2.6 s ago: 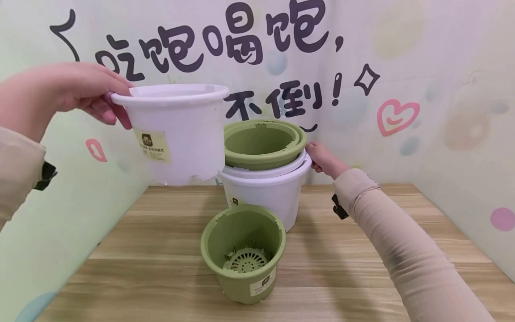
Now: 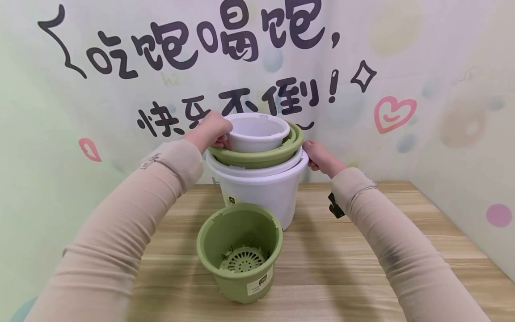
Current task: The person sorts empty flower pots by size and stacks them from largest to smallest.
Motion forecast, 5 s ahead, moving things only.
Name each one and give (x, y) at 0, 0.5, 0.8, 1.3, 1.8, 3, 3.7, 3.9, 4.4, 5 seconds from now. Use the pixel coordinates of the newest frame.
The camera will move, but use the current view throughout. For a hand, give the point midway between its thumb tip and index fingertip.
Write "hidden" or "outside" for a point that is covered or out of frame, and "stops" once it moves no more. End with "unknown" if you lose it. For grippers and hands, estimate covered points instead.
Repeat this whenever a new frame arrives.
left hand: (226, 133) (226, 136) (224, 138) (227, 141) (226, 142) (226, 144) (212, 137) (212, 134) stops
right hand: (301, 148) (301, 148) (301, 148) (300, 148) (300, 148) (299, 149) (300, 149) (300, 149) (301, 171) (266, 226)

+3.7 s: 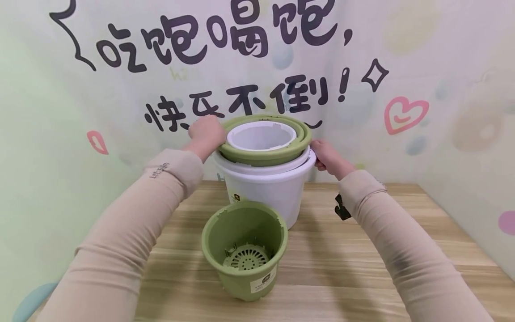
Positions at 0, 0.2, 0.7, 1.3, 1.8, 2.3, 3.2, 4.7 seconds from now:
small green flower pot: (245, 250) (245, 250) (245, 250) (245, 251) (248, 255) (272, 248) (285, 190) (258, 97)
right hand: (308, 148) (308, 148) (308, 171) (272, 225) (278, 226) (297, 214) (322, 148) (291, 73)

